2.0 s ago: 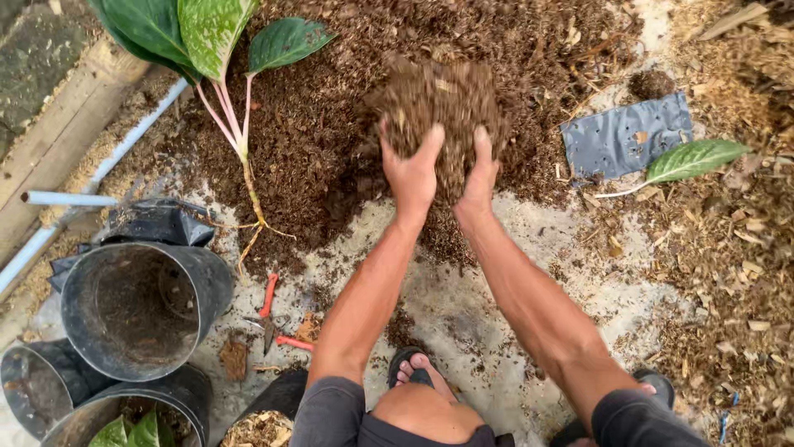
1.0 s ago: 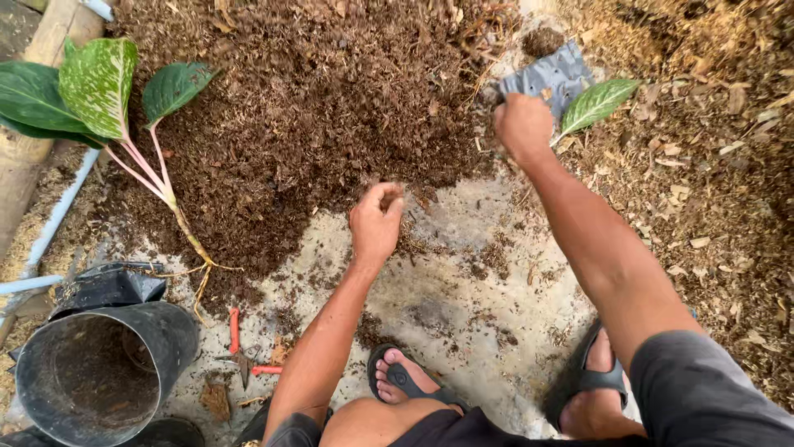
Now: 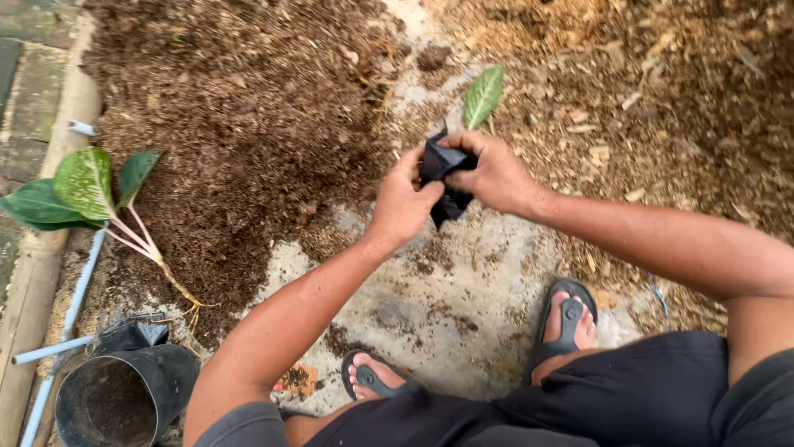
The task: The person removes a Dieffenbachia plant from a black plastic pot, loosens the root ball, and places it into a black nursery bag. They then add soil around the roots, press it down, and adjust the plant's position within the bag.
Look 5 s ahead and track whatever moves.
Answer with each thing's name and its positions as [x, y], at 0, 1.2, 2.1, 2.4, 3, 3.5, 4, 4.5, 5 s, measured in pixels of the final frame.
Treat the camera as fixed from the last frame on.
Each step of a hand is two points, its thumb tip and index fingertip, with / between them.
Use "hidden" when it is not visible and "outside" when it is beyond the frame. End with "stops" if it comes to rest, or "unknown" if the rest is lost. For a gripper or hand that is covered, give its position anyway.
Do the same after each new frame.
black plastic nursery bag: [447, 176] [465, 164] [471, 148] [475, 130] [457, 123] [469, 130] [472, 177] [468, 144] [462, 145]
left hand: [444, 182]/[432, 145] [436, 174]/[430, 156] [422, 157]/[421, 141] [437, 146]/[431, 102] [442, 137]/[406, 123] [410, 141]/[404, 141] [444, 156]/[439, 144] [418, 148]/[403, 148] [401, 166]/[394, 162]
right hand: [449, 178]/[442, 148] [495, 155]/[483, 137] [498, 137]/[493, 120] [496, 108]/[505, 110] [457, 162]/[490, 88] [507, 125]/[500, 110] [474, 139]/[483, 136] [485, 147]/[492, 130] [491, 143]/[487, 142]

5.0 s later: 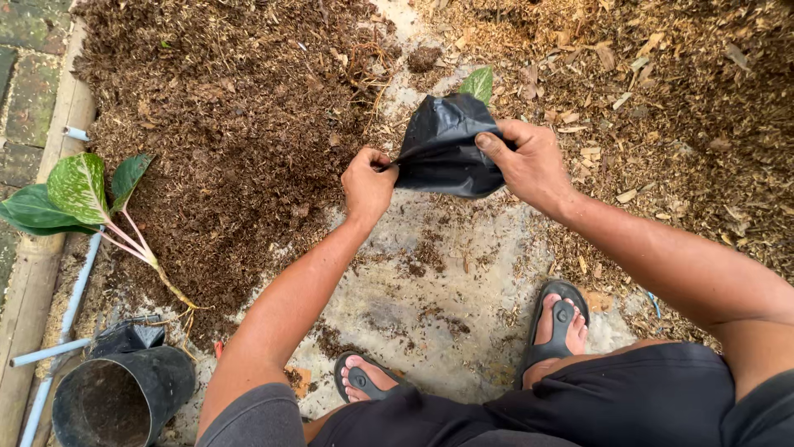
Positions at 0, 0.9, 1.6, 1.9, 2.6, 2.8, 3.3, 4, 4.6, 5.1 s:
black plastic nursery bag: [449, 148] [489, 189] [501, 175] [489, 177] [454, 143] [451, 140] [446, 131] [447, 147] [478, 195] [497, 188]
left hand: [393, 168]/[387, 164] [423, 165]/[423, 153] [426, 182]/[438, 139] [425, 164]/[427, 124] [420, 167]/[410, 162] [415, 169]/[406, 166] [384, 163]/[377, 160] [383, 171]/[376, 167] [418, 171]/[414, 156] [431, 164]/[430, 150]
right hand: [481, 144]/[477, 143] [467, 167]/[457, 169] [473, 199]/[465, 184] [479, 203]/[469, 186] [470, 151]/[490, 131] [475, 148]/[486, 137] [493, 136]/[495, 131] [483, 164]/[483, 154] [473, 167]/[459, 165] [465, 169]/[452, 169]

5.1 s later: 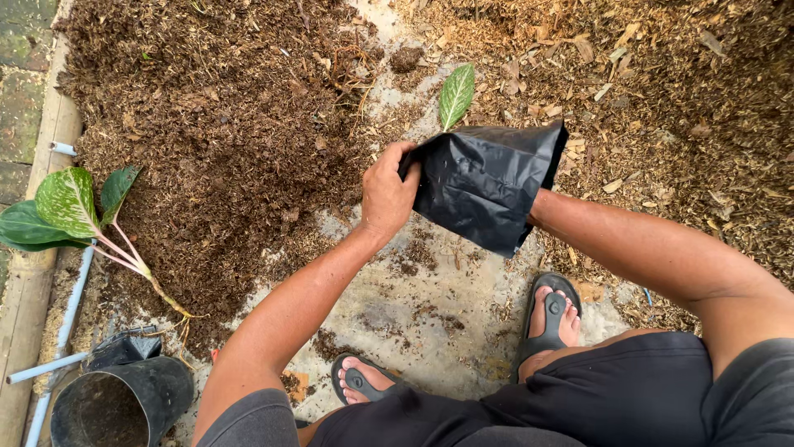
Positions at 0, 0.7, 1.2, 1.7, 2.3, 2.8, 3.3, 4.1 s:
black plastic nursery bag: [484, 184] [498, 189] [493, 204] [509, 181] [481, 198] [481, 202] [502, 171] [501, 184]
left hand: [416, 163]/[415, 149] [422, 190]/[431, 142] [428, 163]/[421, 137] [430, 205]/[433, 151] [447, 213]/[439, 206] [440, 214]/[449, 181] [456, 183]/[463, 147] [459, 203]/[463, 165]
right hand: [452, 167]/[440, 167] [460, 164]/[447, 162] [470, 167]/[454, 167] [464, 174]/[451, 175] [509, 148]/[508, 142] [730, 136]/outside [664, 121]/[703, 86] [638, 113]/[700, 75]

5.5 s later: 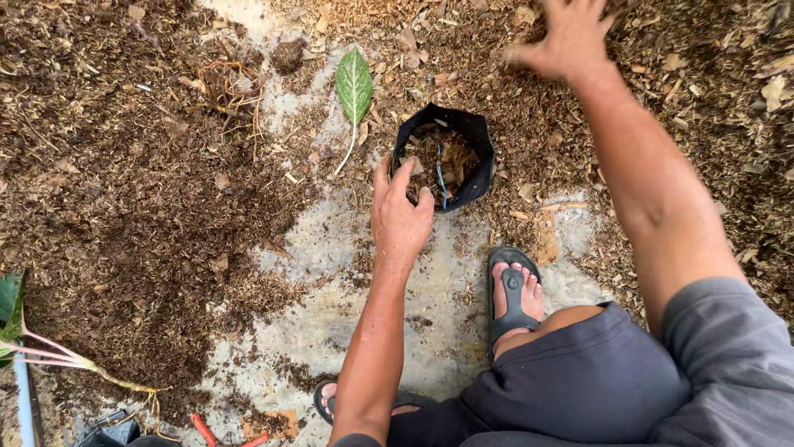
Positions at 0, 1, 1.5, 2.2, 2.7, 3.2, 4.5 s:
left hand: [421, 190]/[408, 158] [411, 192]/[393, 153] [424, 199]/[405, 154] [395, 161]/[385, 157] [424, 117]/[429, 112] [448, 189]/[451, 186] [399, 185]/[369, 146]

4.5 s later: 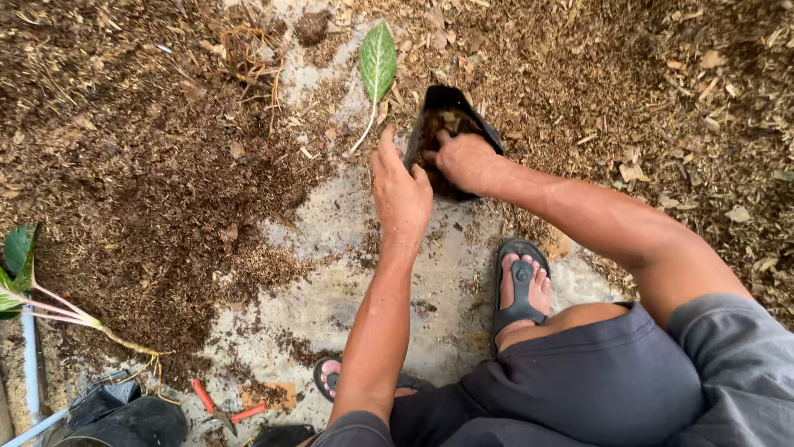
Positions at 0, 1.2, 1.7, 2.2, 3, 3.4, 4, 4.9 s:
black plastic nursery bag: [452, 139] [458, 154] stops
Dieffenbachia plant with pink stems: [30, 298] [30, 298] [36, 310] [54, 313] outside outside [442, 6] [455, 125]
left hand: [415, 168]/[388, 126] [393, 169]/[381, 151] [116, 321]/[112, 324] [130, 306]/[127, 302] [327, 135]/[288, 77] [407, 47]/outside [450, 109]/[461, 83] [416, 131]/[422, 108]
right hand: [449, 167]/[439, 162] [517, 107]/[514, 90] unknown

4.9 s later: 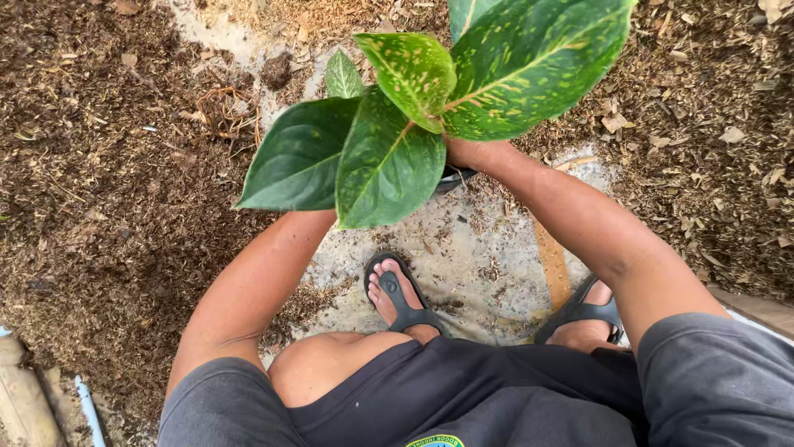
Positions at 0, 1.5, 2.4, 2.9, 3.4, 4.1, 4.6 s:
Dieffenbachia plant with pink stems: [424, 124] [457, 123] [440, 110] [428, 113] [422, 115] [476, 226] [425, 110]
left hand: [395, 139]/[396, 116] [418, 153]/[421, 131] [404, 156]/[407, 133] [383, 164]/[384, 141] [384, 175]/[386, 153] [422, 205]/[435, 187] [394, 168]/[395, 144]
right hand: [424, 132]/[416, 115] [425, 145]/[416, 138] [455, 164]/[458, 147] [536, 76]/[583, 30] [512, 136]/[509, 90] [414, 149]/[402, 126] [475, 65]/[481, 57]

